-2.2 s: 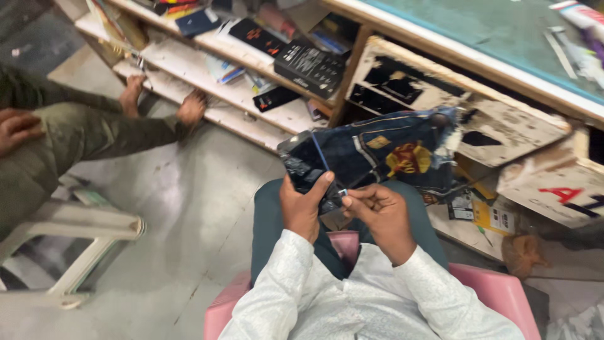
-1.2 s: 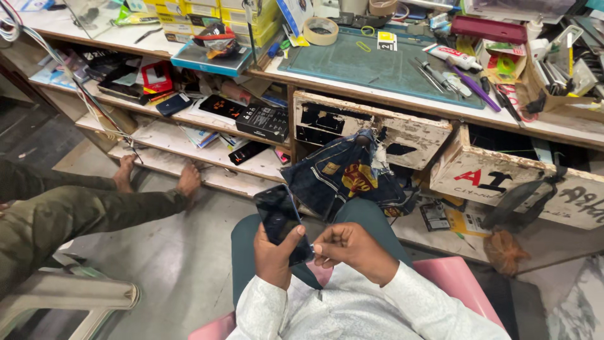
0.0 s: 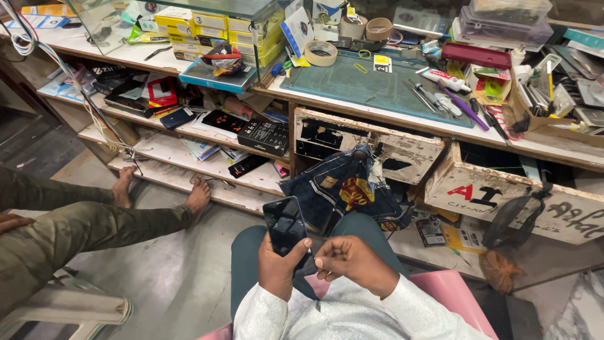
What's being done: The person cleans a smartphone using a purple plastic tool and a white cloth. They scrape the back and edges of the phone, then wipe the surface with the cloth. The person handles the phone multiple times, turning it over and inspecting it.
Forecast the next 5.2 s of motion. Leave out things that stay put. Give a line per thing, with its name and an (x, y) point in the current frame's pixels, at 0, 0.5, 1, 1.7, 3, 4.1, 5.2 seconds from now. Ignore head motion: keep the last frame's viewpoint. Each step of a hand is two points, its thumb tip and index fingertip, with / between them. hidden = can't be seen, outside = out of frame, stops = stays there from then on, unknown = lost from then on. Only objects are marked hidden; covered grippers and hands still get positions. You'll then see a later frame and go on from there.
black smartphone with blue edge: (289, 234) (289, 235) (288, 238) (291, 241) (301, 243) (329, 267) (287, 240)
left hand: (309, 242)/(295, 230) (307, 244)/(296, 229) (306, 245)/(295, 233) (305, 245)/(296, 238) (315, 250)/(308, 242) (335, 283)/(340, 250) (301, 238)/(295, 230)
right hand: (317, 261)/(318, 262) (319, 263)/(317, 266) (317, 264)/(316, 268) (316, 268)/(316, 272) (392, 204)/(390, 200) (378, 210)/(352, 216) (370, 222)/(355, 205)

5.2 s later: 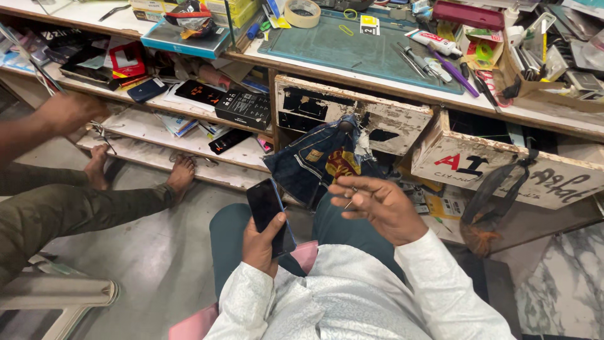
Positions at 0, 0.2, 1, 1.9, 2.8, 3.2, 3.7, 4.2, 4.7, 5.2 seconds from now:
black smartphone with blue edge: (270, 217) (272, 216) (268, 214) (273, 216) (277, 214) (269, 209) (288, 212) (283, 211) (272, 210) (267, 208)
SIM ejector pin on a cord: (350, 200) (338, 195) (295, 238) (302, 235) hidden hidden hidden hidden hidden hidden
left hand: (284, 215)/(278, 207) (286, 217)/(278, 208) (275, 215)/(274, 211) (288, 217)/(280, 211) (293, 218)/(283, 210) (290, 216)/(275, 209) (306, 220)/(286, 206) (303, 219)/(282, 204) (291, 214)/(273, 205) (285, 212)/(267, 206)
right hand: (355, 196)/(339, 179) (342, 197)/(331, 187) (302, 240)/(302, 236) (304, 239)/(304, 235) (339, 226)/(339, 214) (306, 236)/(302, 238) (316, 239)/(321, 237) (314, 232)/(320, 228) (307, 229)/(306, 232) (306, 226)/(302, 224)

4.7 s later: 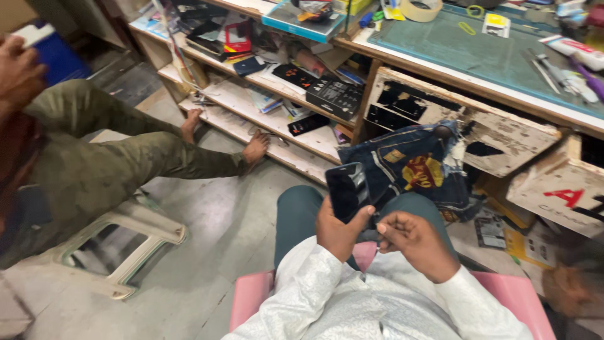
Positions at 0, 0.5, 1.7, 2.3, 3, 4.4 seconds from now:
left hand: (371, 208)/(353, 194) (364, 204)/(345, 194) (375, 208)/(361, 195) (381, 210)/(366, 196) (378, 206)/(361, 193) (375, 208)/(358, 195)
right hand: (381, 228)/(379, 231) (381, 225)/(376, 222) (417, 209)/(394, 198) (412, 206)/(394, 206) (521, 246)/(418, 220) (385, 229)/(385, 227)

